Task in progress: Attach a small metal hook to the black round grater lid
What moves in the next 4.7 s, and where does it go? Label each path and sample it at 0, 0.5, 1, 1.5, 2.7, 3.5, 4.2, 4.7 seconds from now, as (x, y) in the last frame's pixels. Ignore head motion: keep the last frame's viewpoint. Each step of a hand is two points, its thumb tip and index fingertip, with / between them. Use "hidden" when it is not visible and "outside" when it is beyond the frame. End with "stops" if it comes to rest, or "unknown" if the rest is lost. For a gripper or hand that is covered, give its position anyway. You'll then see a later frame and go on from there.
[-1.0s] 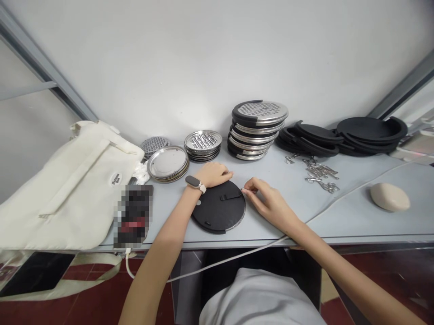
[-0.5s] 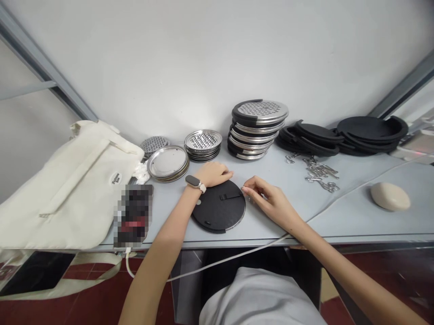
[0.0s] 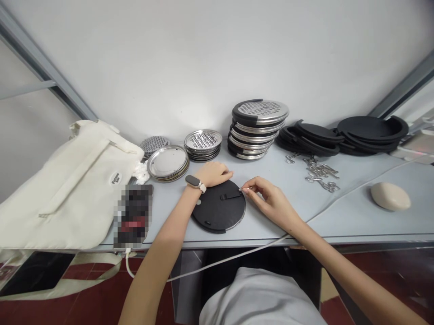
right hand: (247, 190)/(243, 192) (246, 191)/(239, 191) (246, 192)/(235, 188) (245, 195)/(238, 191) (245, 195)/(239, 189) (246, 192)/(244, 190) (244, 196)/(240, 193) (245, 196)/(240, 192)

